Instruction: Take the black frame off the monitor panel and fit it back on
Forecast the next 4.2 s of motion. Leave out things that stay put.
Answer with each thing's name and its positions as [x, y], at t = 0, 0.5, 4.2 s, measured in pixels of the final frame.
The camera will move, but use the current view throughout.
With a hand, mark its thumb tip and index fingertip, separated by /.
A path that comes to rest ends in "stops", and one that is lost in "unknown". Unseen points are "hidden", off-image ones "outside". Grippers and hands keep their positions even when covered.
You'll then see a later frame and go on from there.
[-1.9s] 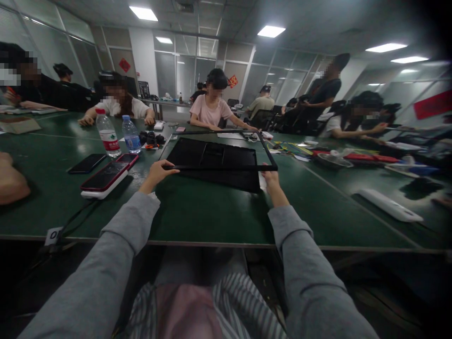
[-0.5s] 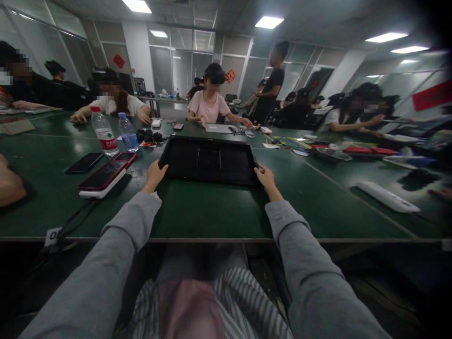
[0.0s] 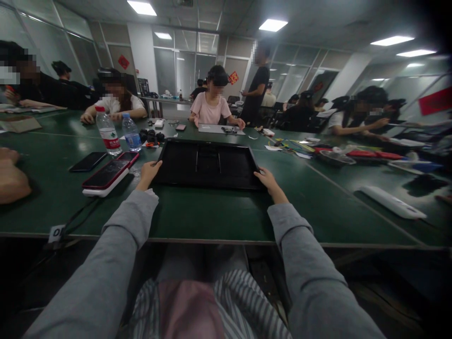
black monitor panel: [208, 163] [209, 164] [325, 173]

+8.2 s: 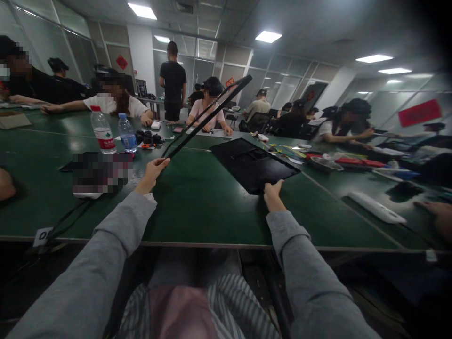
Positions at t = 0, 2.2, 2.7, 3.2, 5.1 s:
black rectangular bezel frame: [205, 121] [209, 163] [210, 164] [210, 169] [265, 149]
black monitor panel: [253, 164] [209, 165] [210, 165] [210, 169] [307, 178]
left hand: [173, 158]/[167, 161] [165, 165]/[162, 166] [164, 167]/[162, 167] [164, 168]/[165, 167] [155, 155]/[157, 159]
right hand: [257, 176]/[268, 163] [253, 175]/[255, 170] [255, 176]/[254, 170] [252, 173]/[255, 167] [276, 168]/[289, 155]

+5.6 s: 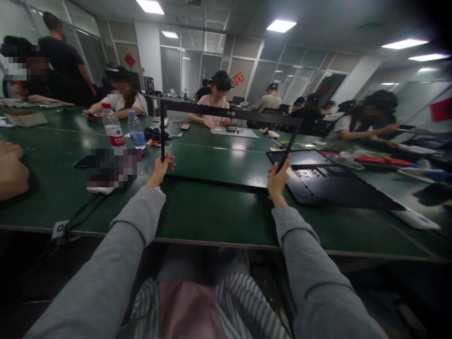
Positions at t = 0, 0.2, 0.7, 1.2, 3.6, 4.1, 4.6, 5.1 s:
black rectangular bezel frame: [225, 148] [211, 154] [213, 166] [213, 167] [220, 160] [222, 152] [217, 142] [222, 150]
black monitor panel: [323, 177] [323, 177] [323, 177] [323, 177] [323, 177] [290, 168] [261, 161] [218, 161]
right hand: [274, 164]/[284, 159] [257, 170]/[265, 168] [258, 178]/[257, 177] [257, 178]/[258, 176] [313, 178]/[335, 167] unknown

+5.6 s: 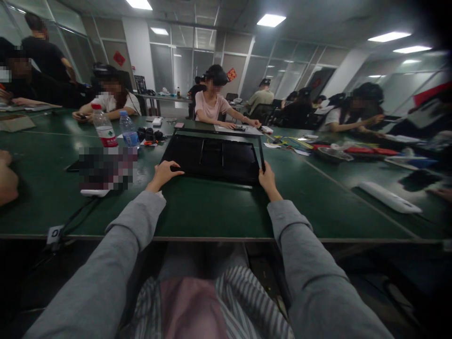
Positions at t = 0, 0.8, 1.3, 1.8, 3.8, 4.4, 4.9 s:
black rectangular bezel frame: [215, 155] [212, 157] [212, 159] [213, 162] [313, 146] [244, 153] [207, 157]
black monitor panel: [213, 157] [213, 157] [213, 157] [213, 162] [309, 166] stops
left hand: [183, 172]/[179, 168] [168, 161]/[164, 157] [166, 161]/[163, 163] [165, 162]/[163, 167] unknown
right hand: [258, 167]/[261, 160] [254, 170]/[257, 162] [257, 171]/[258, 163] [257, 166]/[258, 164] [295, 163]/[311, 149] unknown

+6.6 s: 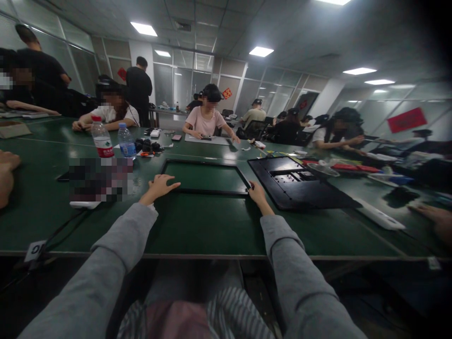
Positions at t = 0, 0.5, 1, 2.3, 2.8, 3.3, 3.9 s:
black rectangular bezel frame: [205, 177] [206, 177] [205, 175] [210, 160] [215, 156] [213, 158] [209, 170]
black monitor panel: [298, 182] [298, 182] [298, 182] [283, 175] [222, 170] [209, 173] [209, 173]
right hand: [250, 190]/[248, 182] [251, 190]/[248, 181] [252, 186]/[249, 180] [286, 193]/[307, 195] [253, 184]/[256, 175] [257, 175]/[256, 174] [253, 183]/[252, 180]

